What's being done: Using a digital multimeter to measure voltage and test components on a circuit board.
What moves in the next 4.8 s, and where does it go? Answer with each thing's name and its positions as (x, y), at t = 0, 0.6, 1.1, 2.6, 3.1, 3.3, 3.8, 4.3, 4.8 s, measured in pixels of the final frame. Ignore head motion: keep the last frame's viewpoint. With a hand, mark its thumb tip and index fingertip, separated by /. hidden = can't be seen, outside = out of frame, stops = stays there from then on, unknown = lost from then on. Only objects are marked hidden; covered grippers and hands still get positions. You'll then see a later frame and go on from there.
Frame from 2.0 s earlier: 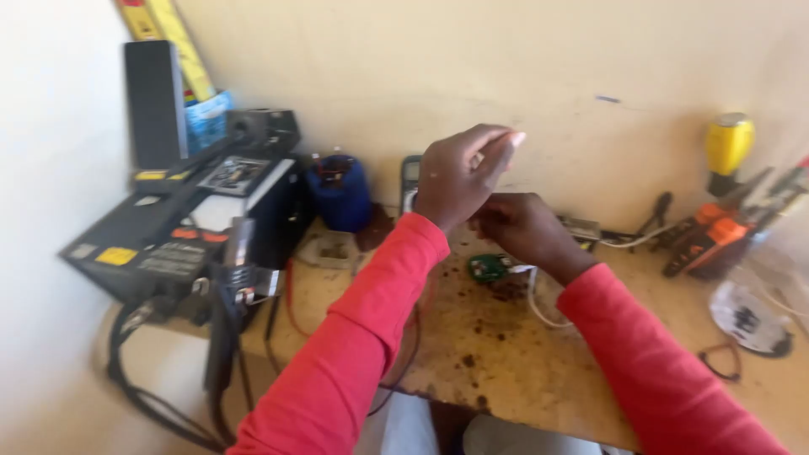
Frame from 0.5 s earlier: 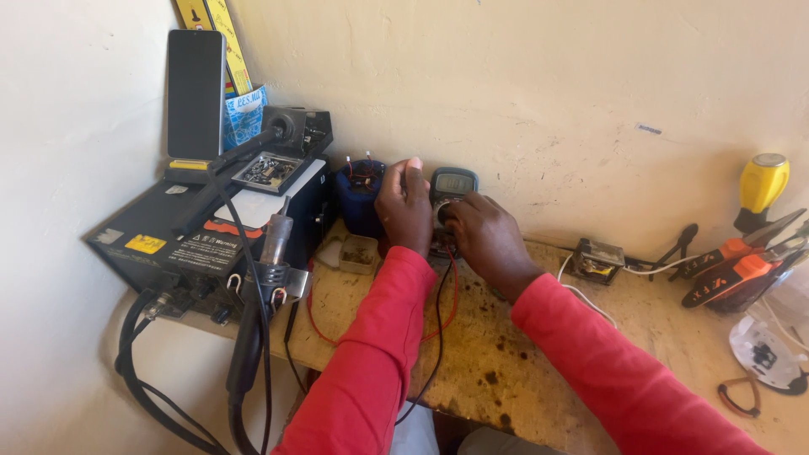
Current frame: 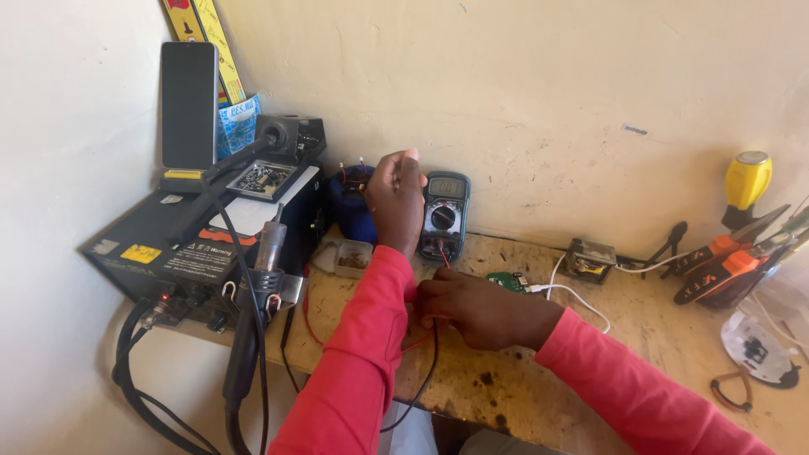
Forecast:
red multimeter probe with lead: (305, 286) (313, 288) (315, 287) (499, 220) (539, 238) (540, 230) (559, 230) (546, 242) (548, 252)
black multimeter probe with lead: (287, 325) (309, 318) (311, 309) (494, 233) (518, 291) (535, 293) (507, 264) (519, 238) (492, 250)
left hand: (411, 156)/(421, 159) (459, 207)/(452, 257) (469, 253)/(465, 249) (507, 169)/(509, 170) (550, 257)/(548, 268) (546, 267)/(542, 271) (521, 229)/(526, 233) (523, 216)/(521, 216) (502, 238)/(501, 245)
right hand: (444, 322)/(426, 326) (468, 252)/(457, 253) (467, 266)/(470, 270) (476, 296)/(463, 274) (540, 202)/(529, 197) (537, 199)/(525, 196) (550, 202)/(541, 210) (526, 263)/(524, 253) (530, 235)/(522, 253)

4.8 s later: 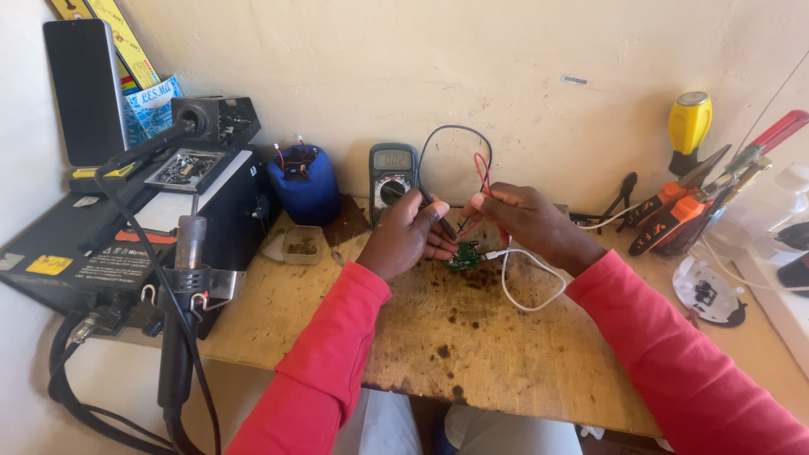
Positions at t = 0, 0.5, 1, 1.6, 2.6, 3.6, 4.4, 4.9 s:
red multimeter probe with lead: (493, 215) (482, 211) (506, 194) (471, 216) stops
left hand: (445, 205)/(447, 212) (441, 213)/(443, 222) (444, 218)/(444, 226) (443, 222)/(442, 230) (443, 227)/(444, 235) stops
right hand: (471, 199)/(468, 218) (467, 233)/(467, 218) (489, 212)/(488, 195) (459, 238)/(461, 209) (457, 238)/(462, 220) stops

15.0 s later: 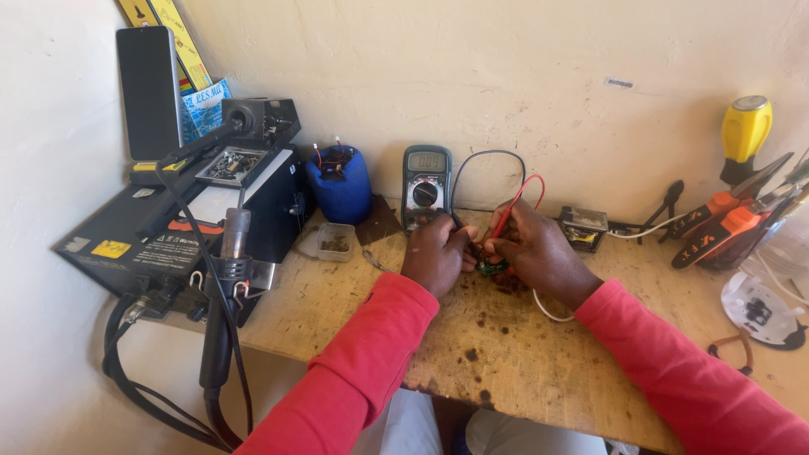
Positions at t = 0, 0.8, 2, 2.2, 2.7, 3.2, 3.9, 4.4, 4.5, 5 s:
red multimeter probe with lead: (501, 222) (509, 215) (531, 200) (528, 200) (519, 228) (511, 238) (526, 213) stops
black multimeter probe with lead: (463, 233) (464, 237) (464, 237) (460, 228) (449, 225) (444, 223) (452, 219) (456, 215) (456, 216) (446, 209)
small green circuit board: (493, 265) (493, 265) (493, 265) (493, 265) (490, 260) (484, 253) (492, 230) (491, 229) (490, 228) (483, 225)
white USB cable: (549, 315) (549, 315) (549, 315) (549, 315) (549, 315) (537, 310) (555, 277) (542, 285) (542, 285) (535, 281)
left hand: (474, 229)/(475, 236) (474, 231)/(475, 238) (472, 226)/(471, 239) (472, 224)/(467, 241) (462, 217)/(464, 243) (458, 215)/(465, 231) (465, 227)/(481, 217) (472, 219)/(481, 214) (471, 220)/(481, 214) (461, 212)/(473, 209)
right hand: (490, 247)/(493, 230) (493, 237)/(498, 219) (508, 225)/(515, 202) (533, 221)/(521, 210) (510, 255)/(504, 234) (500, 262)/(498, 243) (509, 229)/(502, 232) (510, 230)/(500, 229) (509, 230)/(499, 229) (505, 237)/(497, 231)

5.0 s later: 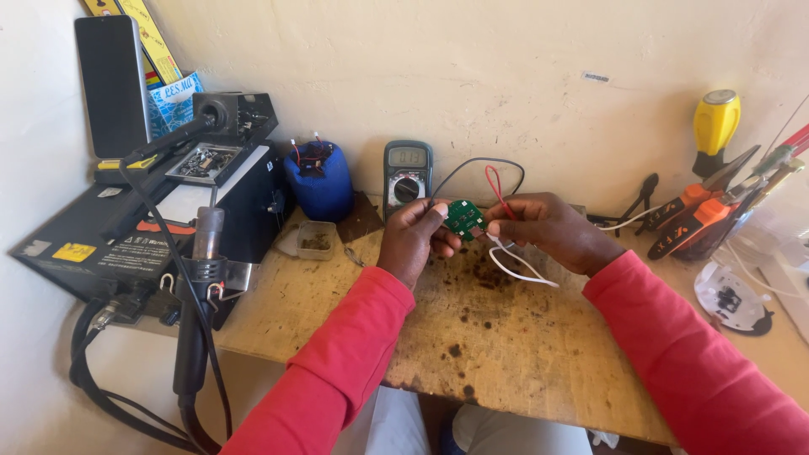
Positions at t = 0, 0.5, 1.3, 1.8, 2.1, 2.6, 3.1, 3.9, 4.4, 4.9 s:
red multimeter probe with lead: (508, 211) (510, 214) (506, 212) (506, 213) (506, 213) (505, 215) (506, 212) (517, 196) (520, 199) (512, 216)
right hand: (487, 232)/(479, 226) (481, 243)/(477, 226) (478, 234)/(484, 222) (477, 238)/(484, 227) (477, 237)/(483, 225) (477, 238)/(481, 231) (480, 238)/(482, 226) (496, 203)/(489, 205) (493, 215)/(490, 211) (485, 250)/(484, 240)

